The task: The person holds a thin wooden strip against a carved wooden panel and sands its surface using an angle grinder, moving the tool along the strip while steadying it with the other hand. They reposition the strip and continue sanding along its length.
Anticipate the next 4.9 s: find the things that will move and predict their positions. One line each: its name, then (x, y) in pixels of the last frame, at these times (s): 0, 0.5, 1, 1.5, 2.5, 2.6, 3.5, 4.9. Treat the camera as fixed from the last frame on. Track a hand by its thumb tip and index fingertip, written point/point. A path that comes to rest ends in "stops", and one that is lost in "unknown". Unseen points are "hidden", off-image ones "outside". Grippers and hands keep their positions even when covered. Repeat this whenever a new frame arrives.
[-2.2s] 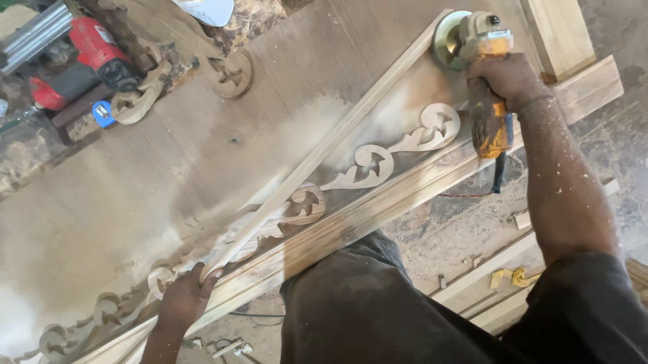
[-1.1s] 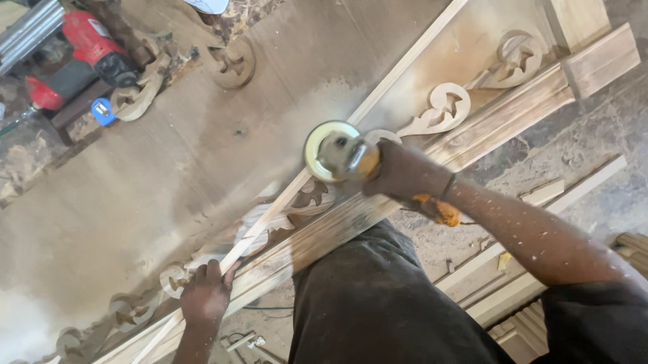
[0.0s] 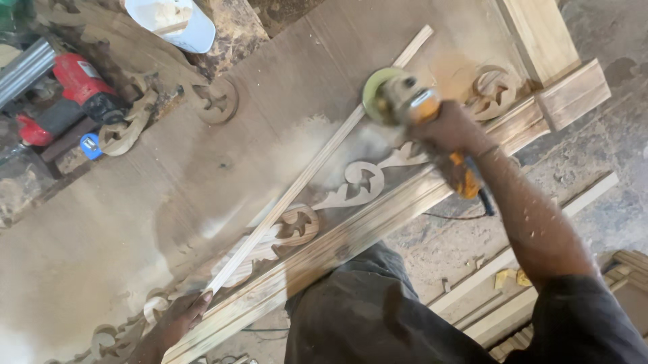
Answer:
orange angle grinder: (425, 121) (369, 175) (479, 69) (384, 197) (399, 162) (378, 183) (423, 130) (441, 127)
long thin wooden strip: (289, 198) (285, 203) (288, 197) (278, 215) (284, 211) stops
left hand: (206, 296)/(207, 309) (209, 299)/(213, 310) (219, 293)/(216, 295) (207, 297)/(200, 284) (201, 309)/(194, 293) (196, 308)/(192, 294) (194, 316)/(192, 307) (196, 317)/(191, 300)
right hand: (411, 135)/(420, 129) (368, 200)/(371, 174) (462, 67)/(465, 65) (373, 218)/(380, 203) (386, 178)/(393, 167) (372, 207)/(375, 187) (404, 142)/(414, 140) (422, 137)/(429, 128)

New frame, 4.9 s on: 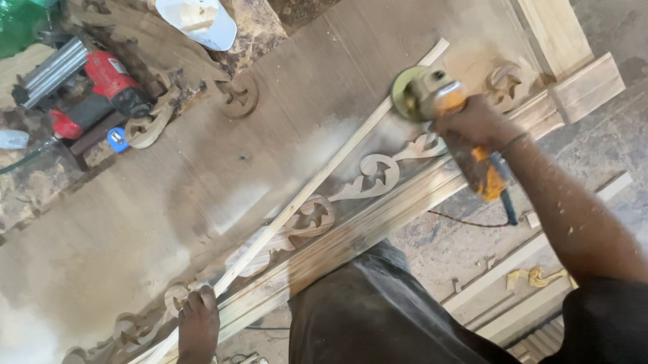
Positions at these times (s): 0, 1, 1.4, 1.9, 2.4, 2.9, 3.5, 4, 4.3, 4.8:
orange angle grinder: (451, 119) (372, 178) (475, 88) (436, 124) (402, 156) (448, 114) (484, 92) (339, 209) (457, 115) (343, 208)
long thin wooden strip: (292, 207) (286, 204) (288, 203) (288, 203) (288, 203) (288, 203) (287, 201) (268, 216) (259, 217) (273, 210)
left hand: (207, 305)/(202, 289) (207, 305)/(198, 292) (210, 305)/(201, 290) (207, 304)/(199, 297) (200, 300)/(197, 291) (211, 302)/(206, 290) (210, 293)/(202, 282) (206, 279)/(204, 269) (202, 274)/(200, 266) (217, 281)/(211, 260)
right hand: (431, 129)/(438, 121) (369, 201)/(372, 168) (455, 93)/(461, 93) (424, 143)/(429, 133) (395, 174)/(404, 156) (430, 121)/(438, 119) (464, 91)/(476, 93) (340, 235)/(349, 206) (437, 115)/(450, 114) (343, 232)/(347, 204)

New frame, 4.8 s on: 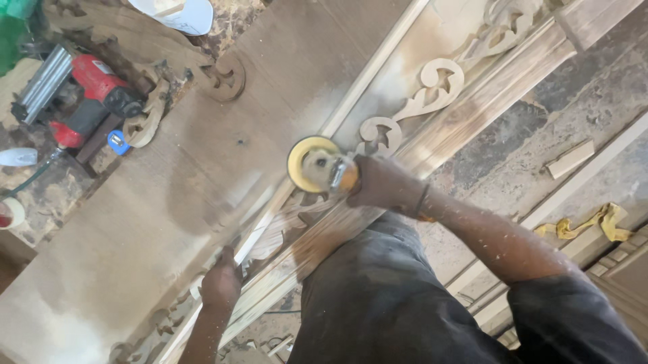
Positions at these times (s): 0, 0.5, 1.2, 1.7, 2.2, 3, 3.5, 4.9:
orange angle grinder: (349, 176) (456, 52) (464, 35) (367, 146) (392, 116) (495, 16) (591, 160) (443, 204)
long thin wooden strip: (283, 192) (297, 180) (288, 183) (291, 184) (293, 184) (292, 176) (312, 147) (313, 226)
left hand: (239, 267)/(230, 247) (254, 264)/(238, 254) (243, 274)/(237, 265) (244, 289)/(242, 282) (246, 294)/(237, 297) (244, 284)/(235, 278) (308, 170)/(282, 175) (281, 287)/(260, 276)
right hand: (352, 200)/(352, 172) (435, 66)/(446, 60) (450, 42)/(455, 41) (360, 172)/(363, 140) (383, 141)/(387, 124) (477, 23)/(480, 11) (587, 159)/(596, 137) (427, 223)/(435, 201)

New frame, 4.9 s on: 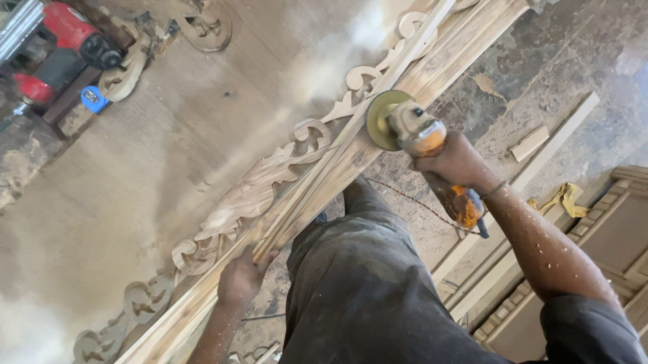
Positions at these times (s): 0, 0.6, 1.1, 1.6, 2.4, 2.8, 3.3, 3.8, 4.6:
orange angle grinder: (430, 150) (441, 101) (376, 170) (506, 19) (343, 199) (369, 182) (507, 25) (407, 133) (459, 69)
long thin wooden strip: (304, 192) (303, 202) (299, 198) (304, 189) (275, 233) (284, 217) (299, 202) (295, 202) (301, 183)
left hand: (273, 254)/(251, 248) (255, 274)/(248, 253) (251, 277)/(245, 256) (249, 281)/(241, 259) (262, 263)/(250, 244) (260, 264)/(251, 244) (250, 278)/(242, 257) (250, 269)/(247, 247) (259, 257)/(248, 248)
right hand: (417, 168)/(422, 150) (429, 118)/(434, 103) (377, 192)/(382, 168) (487, 24)/(499, 17) (343, 222)/(351, 196) (363, 206)/(370, 178) (483, 29)/(484, 15) (398, 154)/(408, 136) (442, 81)/(450, 65)

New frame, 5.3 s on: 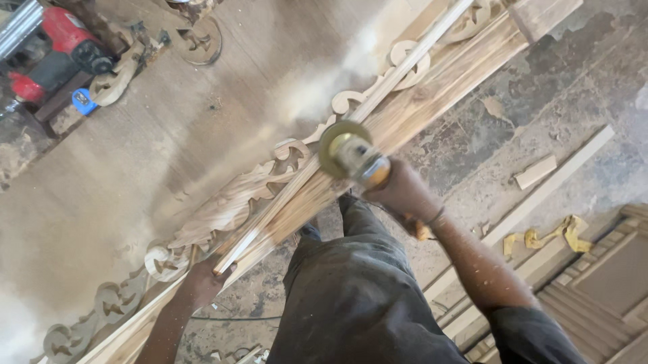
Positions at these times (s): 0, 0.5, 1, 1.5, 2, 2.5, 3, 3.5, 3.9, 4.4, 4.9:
orange angle grinder: (375, 174) (409, 142) (485, 83) (317, 233) (469, 110) (359, 194) (372, 184) (461, 117) (329, 228) (466, 111) (476, 138)
long thin wooden strip: (286, 196) (286, 206) (294, 206) (263, 236) (282, 215) (270, 226) (272, 224) (276, 222) (261, 237) (282, 216) (286, 212)
left hand: (236, 266)/(225, 253) (227, 281)/(223, 261) (234, 278)/(225, 262) (242, 269)/(227, 260) (239, 268)/(223, 261) (249, 260)/(233, 255) (248, 259)/(233, 257) (246, 262)/(231, 259) (249, 261)/(233, 255) (245, 264)/(229, 260) (246, 269)/(230, 263)
right hand: (362, 195)/(369, 173) (398, 163)/(405, 149) (466, 89)/(475, 76) (317, 256)/(322, 225) (447, 117)/(458, 108) (351, 219)/(365, 194) (361, 210)/(372, 187) (448, 126)/(454, 115) (328, 253)/(339, 221) (448, 118)/(459, 107) (462, 148)/(470, 136)

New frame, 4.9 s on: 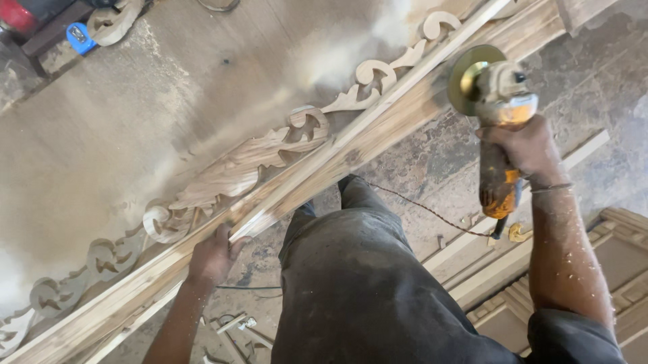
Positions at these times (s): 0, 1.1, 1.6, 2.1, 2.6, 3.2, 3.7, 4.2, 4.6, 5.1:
orange angle grinder: (499, 126) (471, 113) (416, 151) (414, 152) (409, 149) (474, 118) (345, 192) (526, 70) (412, 142) (528, 69)
long thin wooden strip: (291, 184) (301, 183) (281, 196) (282, 195) (281, 185) (286, 185) (282, 198) (306, 174) (310, 163) (321, 158)
left hand: (246, 238)/(230, 231) (245, 239)/(230, 227) (254, 232)/(235, 223) (254, 229)/(234, 218) (250, 229)/(232, 215) (251, 225)/(232, 214) (254, 230)/(239, 223) (246, 232)/(231, 228) (241, 229)/(228, 226) (233, 237)/(224, 228)
right hand: (484, 135)/(492, 123) (451, 127)/(463, 111) (399, 171)/(408, 151) (396, 173)/(409, 154) (394, 172)/(406, 156) (453, 120)/(464, 109) (343, 218)/(351, 192) (506, 68)/(515, 59) (400, 164)/(413, 143) (505, 69)/(512, 58)

